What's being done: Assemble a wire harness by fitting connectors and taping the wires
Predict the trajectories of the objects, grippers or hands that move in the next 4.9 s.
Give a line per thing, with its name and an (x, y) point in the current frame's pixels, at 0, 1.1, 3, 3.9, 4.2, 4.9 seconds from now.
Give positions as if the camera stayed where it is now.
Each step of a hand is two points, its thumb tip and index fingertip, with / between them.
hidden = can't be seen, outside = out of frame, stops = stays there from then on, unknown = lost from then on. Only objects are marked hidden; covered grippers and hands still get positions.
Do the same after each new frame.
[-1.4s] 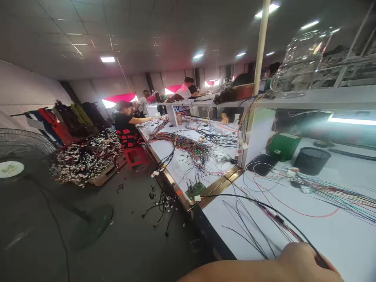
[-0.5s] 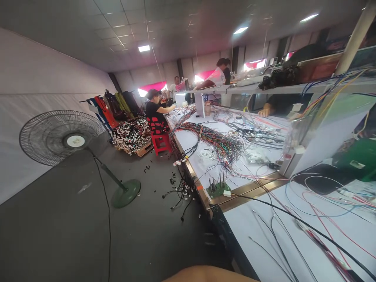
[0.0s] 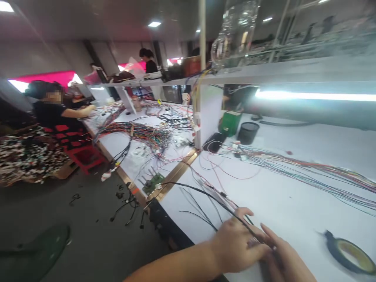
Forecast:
black and red wire harness: (258, 239) (266, 248) (241, 245) (234, 251) (232, 251) (253, 236)
left hand: (270, 251)/(274, 245) (257, 234)/(255, 226) outside/(191, 247) (214, 242)/(224, 233) (219, 240)/(219, 238) (233, 228)/(242, 225)
right hand: (266, 249)/(262, 229) (276, 251)/(268, 224) (244, 259)/(240, 257) (246, 266)/(237, 264) (246, 267)/(233, 263) (264, 253)/(253, 233)

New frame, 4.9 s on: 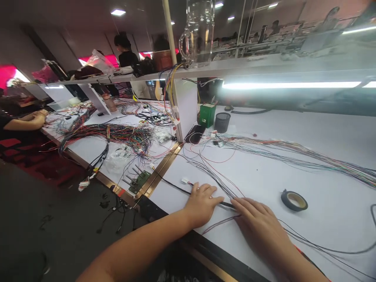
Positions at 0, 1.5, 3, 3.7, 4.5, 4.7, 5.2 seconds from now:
black and red wire harness: (232, 205) (231, 215) (247, 213) (251, 216) (247, 214) (245, 214) (237, 216)
left hand: (216, 204)/(224, 200) (224, 221)/(225, 202) (206, 161)/(205, 139) (249, 201)/(243, 203) (233, 194)/(239, 174) (239, 190)/(252, 182) (217, 180)/(222, 184)
right hand: (240, 216)/(231, 203) (243, 223)/(229, 216) (249, 211)/(246, 213) (264, 201)/(260, 209) (253, 211)/(242, 208) (246, 212)/(234, 205) (240, 212)/(233, 202)

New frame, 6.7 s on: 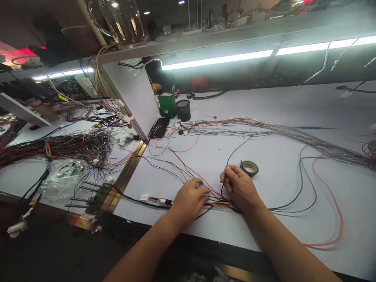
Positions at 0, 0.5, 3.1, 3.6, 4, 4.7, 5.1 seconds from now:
black and red wire harness: (216, 204) (212, 199) (174, 185) (159, 172) (162, 170) (169, 184) (174, 183)
small black connector: hidden hidden hidden hidden (123, 141) (152, 135) (142, 161)
left hand: (207, 197)/(212, 193) (220, 202)/(217, 203) (146, 159)/(150, 157) (149, 159)/(151, 160) (151, 159)/(153, 157) (149, 158)/(153, 155) (150, 164)/(155, 156)
right hand: (226, 168)/(226, 175) (217, 187)/(218, 194) (177, 167)/(177, 168) (140, 151)/(134, 153) (130, 143)/(130, 145) (153, 139)/(159, 137) unknown

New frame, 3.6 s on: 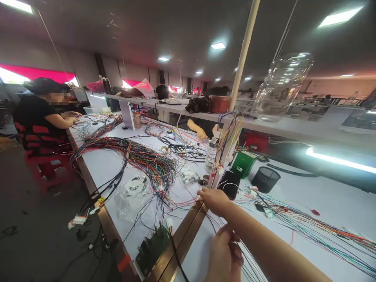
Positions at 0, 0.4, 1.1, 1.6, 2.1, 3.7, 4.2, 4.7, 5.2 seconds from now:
black and red wire harness: (250, 266) (249, 262) outside outside outside (262, 280) outside outside outside
small black connector: hidden (201, 181) (292, 226) (228, 230) (244, 237) (243, 238) (266, 268) (260, 261) (257, 250)
left hand: (232, 228)/(233, 231) (232, 228)/(232, 224) (241, 233)/(240, 227) (244, 246)/(244, 231) (266, 253)/(267, 249) (243, 232)/(238, 229) (269, 267)/(261, 258) (263, 257)/(258, 250) (257, 245)/(256, 240)
right hand: (209, 201)/(201, 199) (209, 188)/(206, 190) (316, 248)/(292, 230) unknown

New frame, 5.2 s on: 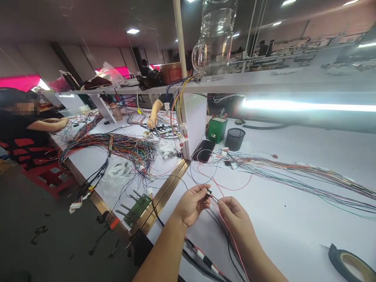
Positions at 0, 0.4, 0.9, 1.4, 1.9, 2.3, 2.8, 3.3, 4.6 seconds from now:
black and red wire harness: (229, 243) (229, 243) (228, 240) (228, 239) (228, 239) (223, 228) (223, 230) (223, 229) outside
small black connector: (209, 193) (206, 189) (207, 193) (207, 192) (207, 192) (210, 194) (213, 196) (212, 195) (189, 190)
left hand: (207, 190)/(210, 188) (205, 187)/(207, 184) (207, 188)/(208, 186) (207, 188)/(207, 186) (206, 188)/(207, 185) (210, 190)/(209, 187) (213, 194)/(213, 190) (212, 192)/(211, 187) (199, 204)/(199, 203)
right hand: (219, 200)/(220, 207) (220, 201)/(220, 208) (222, 199)/(222, 204) (221, 200)/(221, 205) (222, 201)/(221, 205) (222, 203)/(221, 207) (221, 204)/(220, 208) (218, 201)/(217, 206) (355, 279)/(346, 263)

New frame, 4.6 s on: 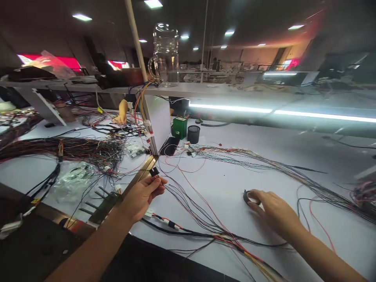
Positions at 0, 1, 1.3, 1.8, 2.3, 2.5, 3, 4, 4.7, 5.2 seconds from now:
black and red wire harness: (217, 235) (212, 239) (210, 238) (208, 236) (205, 238) (211, 237) (201, 233) (204, 229) (203, 231) (201, 230)
black tape roll: (251, 197) (186, 186) (185, 184) (174, 184) (190, 186) (177, 190) (179, 192) hidden (190, 199) (185, 211)
small black connector: (154, 172) (169, 176) (170, 182) (161, 183) (159, 179) (165, 176) (159, 164) (159, 165) (165, 155) (161, 159)
left hand: (161, 180)/(163, 181) (178, 195)/(180, 180) (178, 190)/(177, 188) (169, 186)/(170, 185) (170, 182)/(172, 181) (173, 181)/(176, 179) (168, 168)/(171, 170) (176, 173)/(181, 175) (179, 173)/(181, 175) (174, 174)/(178, 181)
right hand: (249, 201)/(248, 196) (192, 192)/(189, 194) (190, 190)/(185, 192) (178, 180)/(173, 174) (185, 186)/(180, 180) stops

